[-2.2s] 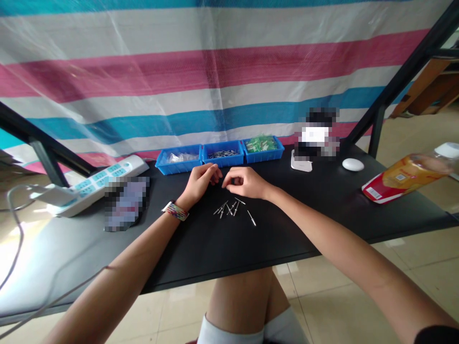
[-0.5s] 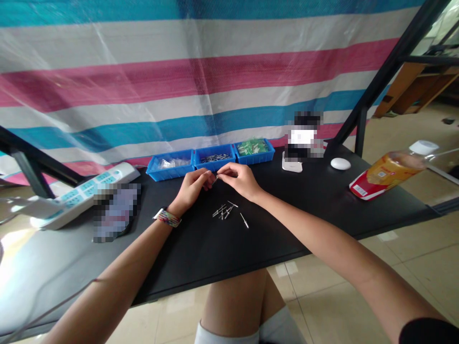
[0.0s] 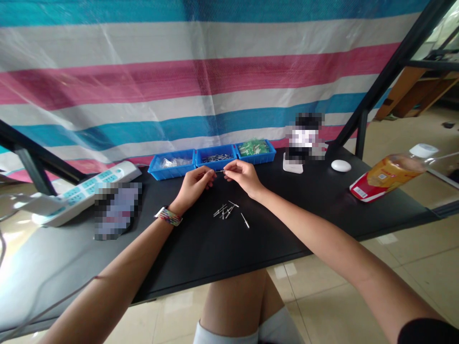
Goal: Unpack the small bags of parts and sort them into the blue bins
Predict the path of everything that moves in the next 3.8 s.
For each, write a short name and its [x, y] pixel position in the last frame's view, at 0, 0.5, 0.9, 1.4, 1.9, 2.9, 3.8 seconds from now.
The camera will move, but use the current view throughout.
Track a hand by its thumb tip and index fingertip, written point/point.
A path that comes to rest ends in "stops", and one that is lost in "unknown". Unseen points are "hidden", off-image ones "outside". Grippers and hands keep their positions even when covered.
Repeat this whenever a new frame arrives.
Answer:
thin metal pin: [233, 204] [233, 204] [233, 204] [233, 204] [233, 204] [233, 206] [221, 177]
right hand: [223, 173]/[225, 170] [223, 166]/[227, 173] [223, 171]/[226, 172] [222, 169]/[226, 172] [223, 168]/[228, 168] [237, 208]/[235, 205] [221, 176]/[223, 176]

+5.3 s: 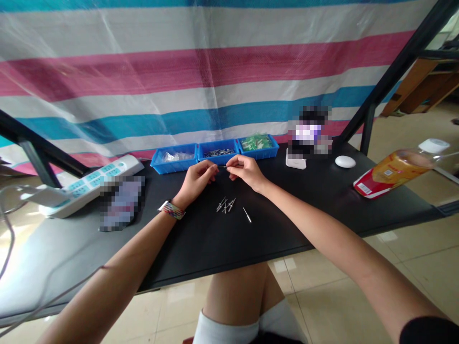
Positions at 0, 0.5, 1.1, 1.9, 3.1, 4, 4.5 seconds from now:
thin metal pin: [222, 167] [225, 152] hidden hidden hidden hidden hidden
thin metal pin: hidden hidden hidden [225, 169] [225, 167] [225, 154] hidden
right hand: [225, 169]/[228, 166] [227, 154]/[229, 155] [223, 205]/[218, 207] [230, 169]/[233, 167] [226, 165]/[230, 168] [228, 155]/[232, 156] [242, 198]/[244, 193]

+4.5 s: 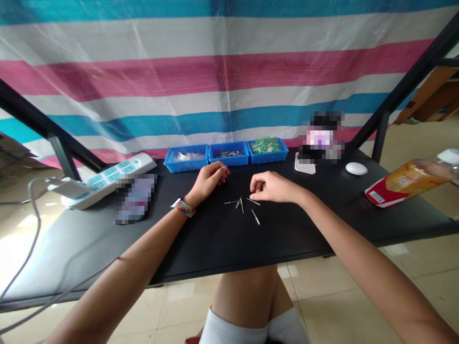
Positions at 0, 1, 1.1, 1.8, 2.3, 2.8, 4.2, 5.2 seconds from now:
thin metal pin: [254, 202] [236, 170] [235, 171] [234, 169] [234, 170] hidden hidden hidden
thin metal pin: [231, 203] [231, 203] [231, 203] [231, 203] [231, 203] [231, 203] [235, 170] [237, 172]
right hand: [251, 199]/[253, 194] [238, 170]/[237, 168] [237, 171]/[238, 168] [238, 166]/[241, 172] [238, 171]/[240, 169] [241, 158]/[240, 152] [238, 168]/[242, 168] [239, 168]/[242, 170]

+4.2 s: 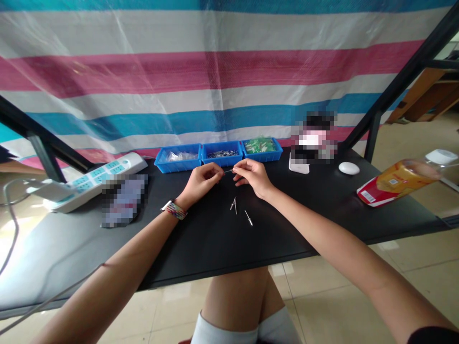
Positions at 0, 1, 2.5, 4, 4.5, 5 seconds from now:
left hand: [226, 174]/[223, 178] [226, 177]/[224, 179] [227, 178]/[226, 179] [221, 171]/[219, 175] [218, 172]/[216, 179] [216, 171]/[213, 177]
right hand: [231, 169]/[235, 168] [232, 168]/[236, 171] [235, 170]/[237, 168] [232, 169]/[237, 169] [232, 172]/[229, 171] [229, 201]/[228, 202]

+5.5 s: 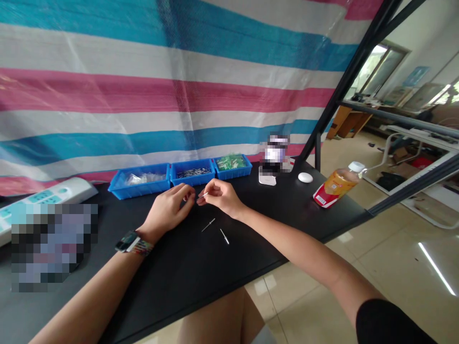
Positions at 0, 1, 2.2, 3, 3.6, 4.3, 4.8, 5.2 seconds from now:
thin metal pin: [208, 226] [208, 226] [208, 226] [206, 224] [202, 191] stops
left hand: [193, 196]/[193, 198] [193, 195]/[194, 195] [192, 193]/[185, 203] [191, 194]/[183, 206] [195, 200]/[197, 196] [194, 193]/[193, 197] [192, 193]/[190, 200] [193, 195]/[193, 193]
right hand: [198, 199]/[206, 195] [203, 187]/[207, 191] [199, 195]/[207, 193] [213, 223]/[213, 223] [203, 192]/[207, 189] [205, 191]/[207, 188] [199, 199]/[205, 195] [202, 190]/[205, 194]

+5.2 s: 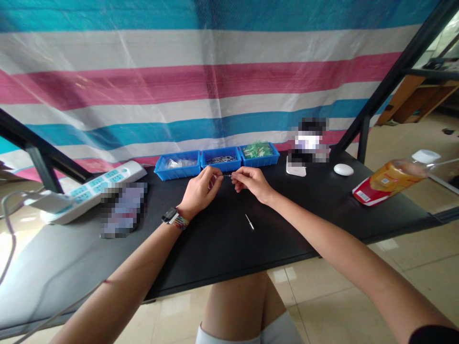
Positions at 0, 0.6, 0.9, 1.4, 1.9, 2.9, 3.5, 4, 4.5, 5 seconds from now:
thin metal pin: [250, 222] [250, 222] [250, 222] [250, 222] [235, 208] [228, 177] [229, 176] [236, 156] hidden hidden
left hand: [221, 178]/[221, 177] [222, 178]/[218, 183] [218, 177]/[215, 185] [219, 177]/[213, 187] [220, 177]/[218, 185] [224, 174]/[221, 183] [226, 176]/[222, 185] [220, 172]/[220, 183] [199, 172]/[199, 160] [195, 178]/[192, 171]
right hand: [230, 174]/[232, 179] [229, 179]/[235, 177] [232, 169]/[235, 169] [243, 190]/[243, 189] [242, 209]/[235, 207] [230, 176]/[234, 178] [231, 179]/[236, 176] [240, 159]/[241, 158] [244, 171]/[240, 173] [241, 176]/[236, 180]

